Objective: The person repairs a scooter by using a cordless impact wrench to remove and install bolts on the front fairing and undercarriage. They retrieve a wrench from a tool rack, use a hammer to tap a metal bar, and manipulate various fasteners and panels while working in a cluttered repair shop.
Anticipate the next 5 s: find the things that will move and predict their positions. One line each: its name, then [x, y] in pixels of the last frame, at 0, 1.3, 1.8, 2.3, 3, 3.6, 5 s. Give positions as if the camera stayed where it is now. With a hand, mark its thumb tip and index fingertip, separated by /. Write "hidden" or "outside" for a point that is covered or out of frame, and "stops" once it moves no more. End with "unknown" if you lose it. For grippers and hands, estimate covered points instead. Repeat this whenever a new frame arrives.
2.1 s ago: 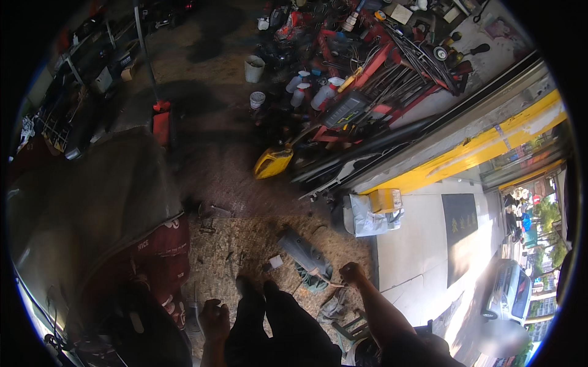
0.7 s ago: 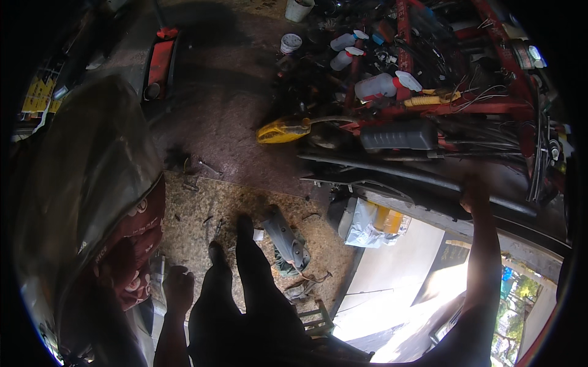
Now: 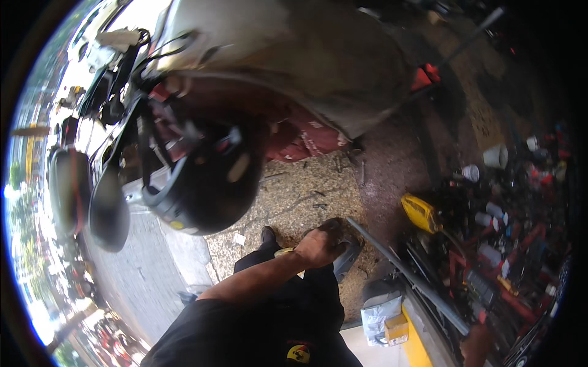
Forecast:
long gray metal pipe: [411, 277] [152, 248] [140, 243] [147, 221] [152, 209] [153, 205] [132, 219]
ratchet wrench with yellow handle: [296, 250] [171, 249] [143, 251] [146, 230] [150, 222] [154, 219] [160, 217]
left hand: [343, 247]/[341, 239] [159, 241]/[161, 241] [133, 244]/[137, 241] [134, 229]/[136, 225] [135, 224]/[136, 219] [141, 215]/[143, 213] [147, 212]/[151, 211]
right hand: [469, 341]/[472, 336] [168, 244]/[171, 236] [162, 232]/[159, 228] [158, 213]/[156, 211] [156, 206]/[154, 205] [164, 199]/[161, 196] [165, 219]/[167, 217]

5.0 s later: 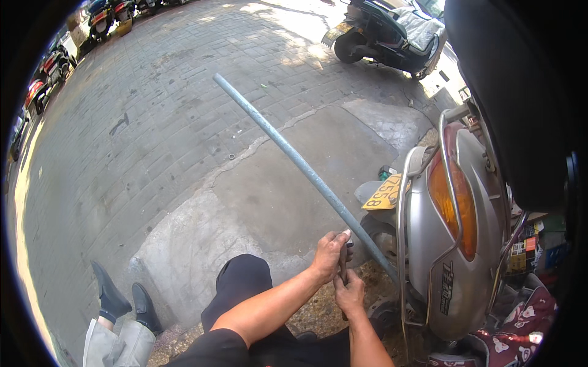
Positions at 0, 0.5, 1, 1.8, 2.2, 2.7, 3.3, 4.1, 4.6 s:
ratchet wrench with yellow handle: [344, 271] [318, 248] [256, 156] [239, 64] [290, 51] [344, 59] [469, 116] [492, 196] [469, 235]
left hand: [344, 231]/[343, 235] [178, 211]/[187, 216] [126, 93]/[131, 99] [181, 14]/[182, 17] [240, 14]/[239, 17] [380, 36]/[380, 39] [457, 98]/[457, 105] [502, 191]/[500, 197] [481, 235]/[479, 240]
right hand: [334, 276]/[338, 276] [292, 254]/[306, 261] [238, 151]/[252, 163] [239, 52]/[240, 67] [301, 44]/[290, 53] [368, 72]/[357, 73] [483, 133]/[479, 130] [480, 200]/[479, 201] [452, 230]/[455, 232]

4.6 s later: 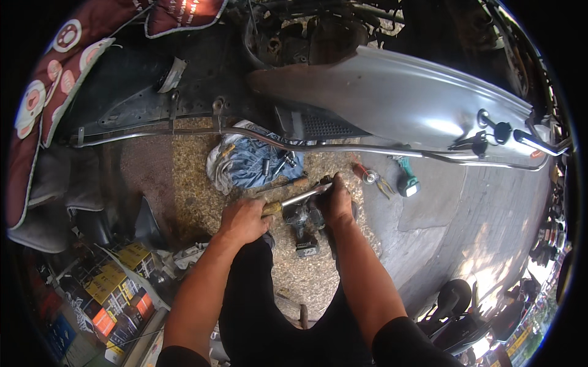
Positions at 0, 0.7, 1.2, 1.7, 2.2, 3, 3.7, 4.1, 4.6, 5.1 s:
ratchet wrench with yellow handle: [294, 199] [283, 154] [281, 145] [287, 145] [292, 146] hidden hidden [288, 150] [291, 151] [289, 159]
left hand: [272, 219]/[262, 210] [260, 161]/[253, 149] [267, 150]/[266, 133] [273, 150]/[268, 132] [284, 151]/[283, 139] [288, 153]/[285, 146] [284, 152]/[281, 142] [273, 155]/[271, 143] [269, 159]/[266, 147] [273, 166]/[269, 153]
right hand: [340, 173]/[322, 182] [333, 147]/[319, 148] [338, 147]/[327, 142] [357, 143]/[347, 136] [352, 138]/[347, 135] [353, 145]/[349, 138] [352, 143]/[345, 141] [352, 138]/[345, 133] stops

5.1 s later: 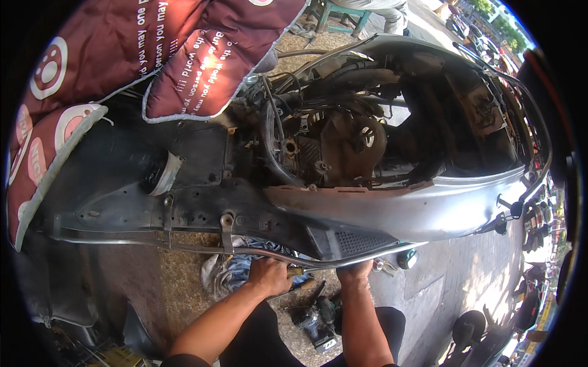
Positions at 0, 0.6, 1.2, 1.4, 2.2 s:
ratchet wrench with yellow handle: [306, 270] [301, 275] [297, 281] [293, 278] [289, 280]
left hand: [290, 280]/[282, 265] [291, 280]/[283, 272] [282, 290]/[276, 276] [271, 290]/[261, 275] [281, 284]/[286, 268]
right hand: [369, 239]/[357, 230] [366, 242]/[353, 232] [363, 253]/[346, 245] [367, 252]/[347, 243] [371, 258]/[362, 254]

